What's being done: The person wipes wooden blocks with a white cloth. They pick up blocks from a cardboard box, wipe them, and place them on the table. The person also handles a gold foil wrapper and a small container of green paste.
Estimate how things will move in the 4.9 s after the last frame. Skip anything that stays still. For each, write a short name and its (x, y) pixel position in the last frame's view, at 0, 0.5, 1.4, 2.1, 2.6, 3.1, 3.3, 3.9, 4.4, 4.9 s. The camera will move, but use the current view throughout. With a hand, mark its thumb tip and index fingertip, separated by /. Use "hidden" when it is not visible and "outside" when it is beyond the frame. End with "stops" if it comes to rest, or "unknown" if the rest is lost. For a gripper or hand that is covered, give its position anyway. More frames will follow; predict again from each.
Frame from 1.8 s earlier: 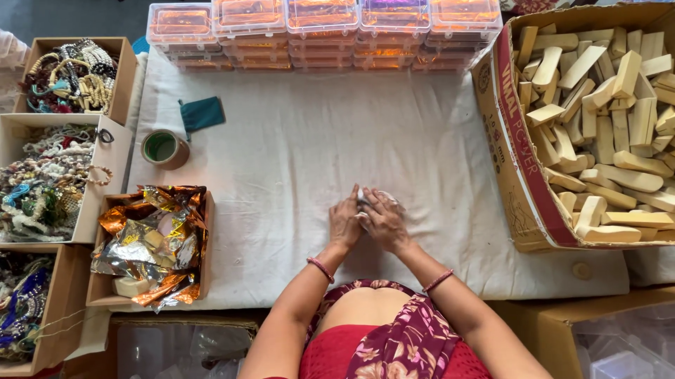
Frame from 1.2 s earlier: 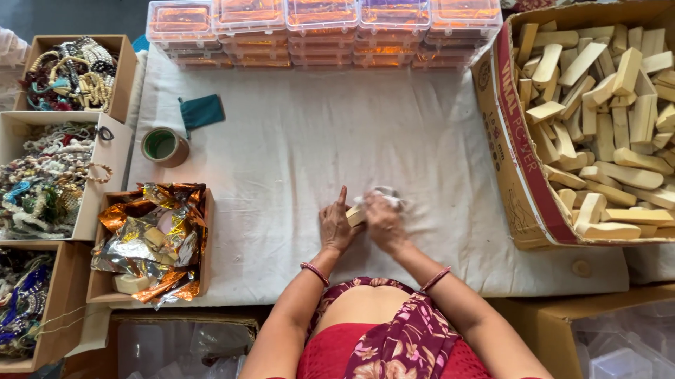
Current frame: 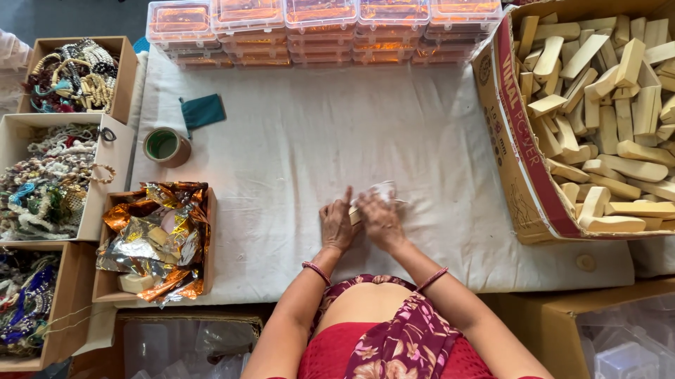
white cloth: (382, 194) (376, 194) (393, 181) (377, 184) (371, 180) (373, 188) (371, 196) (373, 189) (376, 187) (389, 185)
pale wooden block: (355, 215) (362, 214) (374, 205) (370, 208) (368, 210) (361, 218) (361, 216) (363, 211) (364, 207) (369, 199)
left hand: (366, 220)/(347, 187) (359, 201)/(368, 213) (376, 217)/(363, 188) (354, 220)/(343, 184) (364, 198)/(373, 203) (357, 204)/(367, 209) (358, 202)/(369, 203) (369, 215)/(351, 185) (368, 216)/(340, 181) (370, 211)/(362, 192)
right hand: (370, 217)/(354, 203) (366, 214)/(365, 194) (392, 188)/(391, 182) (359, 209)/(361, 192) (375, 194)/(373, 184) (363, 216)/(361, 190) (361, 221)/(360, 196) (371, 218)/(365, 196) (376, 209)/(368, 194) (383, 200)/(379, 182)

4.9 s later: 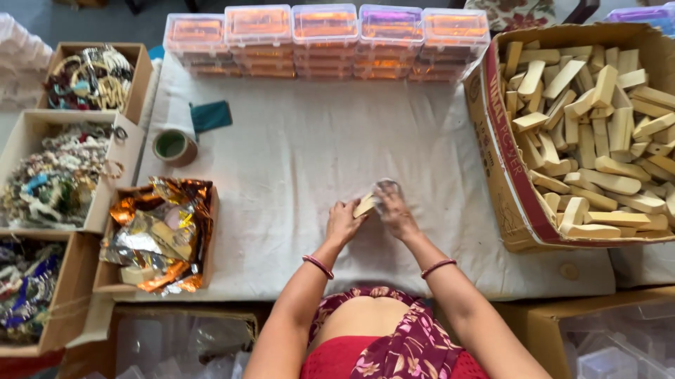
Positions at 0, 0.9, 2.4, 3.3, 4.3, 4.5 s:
white cloth: (384, 192) (401, 207) (391, 175) (372, 201) (381, 193) (387, 191)
pale wooden block: (365, 205) (360, 195) (347, 185) (322, 185) stops
pale wooden block: hidden (378, 207) (378, 207) (362, 194) (373, 187) (380, 193)
left hand: (365, 216)/(358, 199) (362, 202)/(343, 179) (361, 200)/(353, 178) (358, 183)/(361, 174) (365, 180)/(380, 185) (356, 182)/(342, 162)
right hand: (378, 206)/(375, 189) (398, 223)/(398, 208) (393, 176)/(394, 168) (370, 206)/(373, 178) (373, 195)/(375, 182) (390, 198)/(386, 182)

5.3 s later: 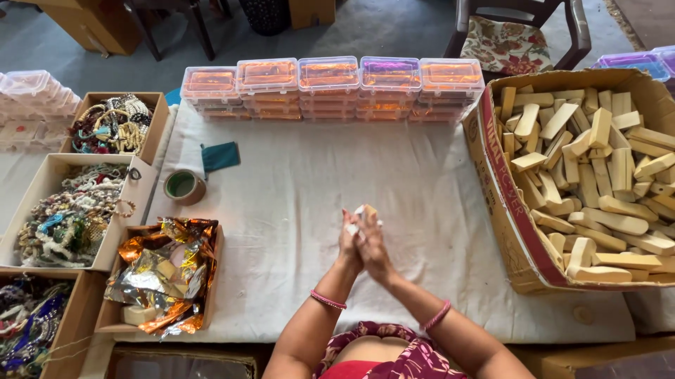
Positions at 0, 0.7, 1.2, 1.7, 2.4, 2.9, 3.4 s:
white cloth: (359, 221) (373, 219) (379, 239) (383, 216) (383, 219) (365, 230) (359, 209)
pale wooden block: (368, 214) (335, 217) (326, 237) (326, 237) (326, 237) (343, 229) (357, 232)
pale wooden block: (366, 237) (350, 242) (352, 234) (376, 243) (377, 253) (356, 272) (356, 272)
left hand: (343, 213)/(364, 207) (338, 212)/(334, 203) (366, 248)/(357, 230) (376, 227)/(389, 226) (361, 227)/(382, 231) (347, 230)/(335, 216) (350, 216)/(368, 216)
right hand: (357, 236)/(354, 216) (379, 223)/(375, 210) (384, 243)/(387, 224) (383, 229)/(393, 210) (386, 216)/(388, 213) (371, 228)/(371, 219) (364, 224)/(364, 208)

